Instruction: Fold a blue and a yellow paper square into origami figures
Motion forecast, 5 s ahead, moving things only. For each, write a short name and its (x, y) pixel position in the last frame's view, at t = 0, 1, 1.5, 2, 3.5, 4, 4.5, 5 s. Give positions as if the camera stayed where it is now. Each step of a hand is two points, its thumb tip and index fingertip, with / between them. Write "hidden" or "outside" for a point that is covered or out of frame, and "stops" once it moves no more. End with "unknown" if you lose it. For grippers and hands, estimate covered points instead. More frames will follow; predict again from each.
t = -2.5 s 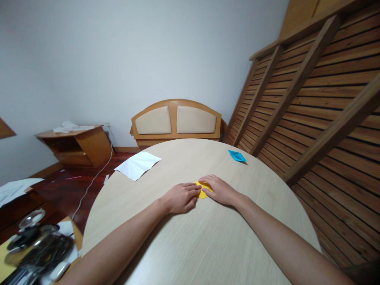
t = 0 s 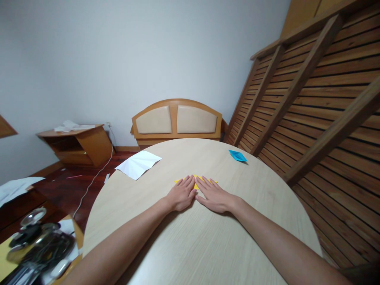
left hand: (197, 191)/(197, 179) (199, 193)/(200, 180) (199, 195)/(199, 182) (198, 194)/(200, 183) (192, 190)/(196, 190) (191, 188)/(196, 188) stops
right hand: (194, 197)/(194, 180) (196, 196)/(195, 179) (202, 193)/(205, 177) (201, 193)/(198, 179) (202, 190)/(199, 189) (202, 192)/(197, 189) (203, 189)/(199, 190) (202, 189)/(198, 186)

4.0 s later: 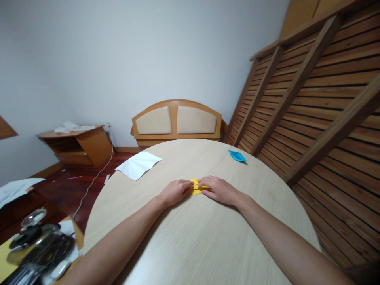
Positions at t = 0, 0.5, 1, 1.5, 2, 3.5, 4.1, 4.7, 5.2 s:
left hand: (191, 188)/(196, 188) (193, 196)/(196, 190) (191, 188)/(194, 187) (190, 184)/(191, 184) (189, 182)/(190, 182) (195, 193)/(198, 190) (196, 194)/(197, 190) (194, 190)/(195, 188) (192, 188)/(192, 190)

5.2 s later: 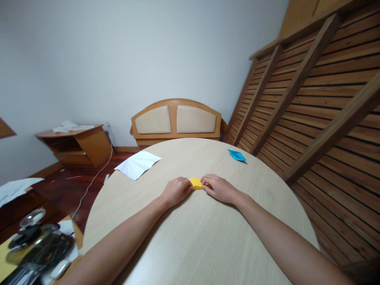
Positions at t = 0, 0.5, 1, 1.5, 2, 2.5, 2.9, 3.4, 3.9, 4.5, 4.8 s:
yellow origami paper: (197, 184) (194, 183) (195, 183) (197, 183) (196, 186) (198, 190) stops
left hand: (192, 187)/(191, 189) (191, 186)/(189, 188) (189, 187)/(194, 185) (191, 191)/(195, 189) (194, 190)/(195, 189) (196, 195)/(195, 189) (197, 200)/(196, 181) (198, 200)/(201, 186) (198, 200)/(201, 187) (197, 200)/(199, 179) (198, 199)/(201, 183)
right hand: (204, 186)/(203, 188) (202, 188)/(193, 184) (204, 188)/(194, 187) (210, 188)/(203, 190) (206, 199)/(199, 202) (205, 190)/(199, 191) (205, 189)/(200, 189) (205, 188)/(201, 188) (206, 186)/(198, 182) (201, 188)/(196, 186) (200, 190)/(194, 184)

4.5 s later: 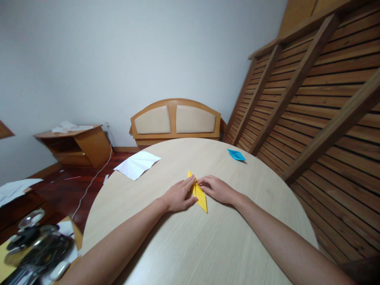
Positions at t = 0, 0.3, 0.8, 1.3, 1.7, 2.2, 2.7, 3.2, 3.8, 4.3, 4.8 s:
left hand: (197, 200)/(198, 179) (197, 199)/(200, 183) (195, 195)/(197, 181) (195, 196)/(200, 184) (195, 197)/(198, 185) (195, 196)/(200, 187) (195, 195)/(199, 186) (195, 192)/(196, 187) (192, 189)/(195, 189) (195, 193)/(197, 192) (194, 191)/(196, 191)
right hand: (201, 188)/(196, 186) (200, 190)/(194, 184) (200, 193)/(194, 185) (202, 196)/(197, 194) (201, 196)/(194, 183) (200, 197)/(194, 180) (204, 201)/(196, 184) (198, 201)/(195, 192) (203, 194)/(195, 189) (201, 193)/(195, 190) (201, 191)/(196, 191)

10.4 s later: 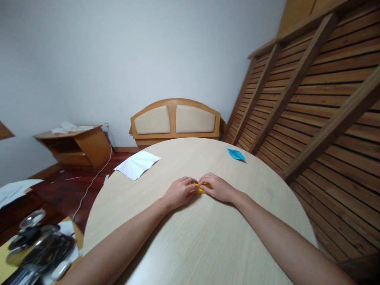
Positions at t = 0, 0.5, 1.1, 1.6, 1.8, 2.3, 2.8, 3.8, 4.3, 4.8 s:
yellow origami paper: (199, 188) (199, 189) (198, 187) (198, 184) (196, 181) (194, 181) (193, 180) (199, 180) (199, 190) (198, 193)
left hand: (196, 191)/(200, 190) (193, 192)/(200, 193) (193, 195)/(200, 194) (195, 194)/(200, 189) (196, 196)/(200, 182) (189, 186)/(190, 176) (186, 186)/(185, 175) (195, 194)/(197, 182) (192, 192)/(195, 190) (192, 193)/(196, 191)
right hand: (200, 187)/(198, 188) (200, 186)/(199, 188) (201, 191)/(199, 191) (201, 189)/(197, 189) (198, 192)/(193, 182) (197, 197)/(194, 181) (197, 200)/(193, 181) (203, 194)/(202, 177) (205, 189)/(198, 190) (203, 192)/(197, 190)

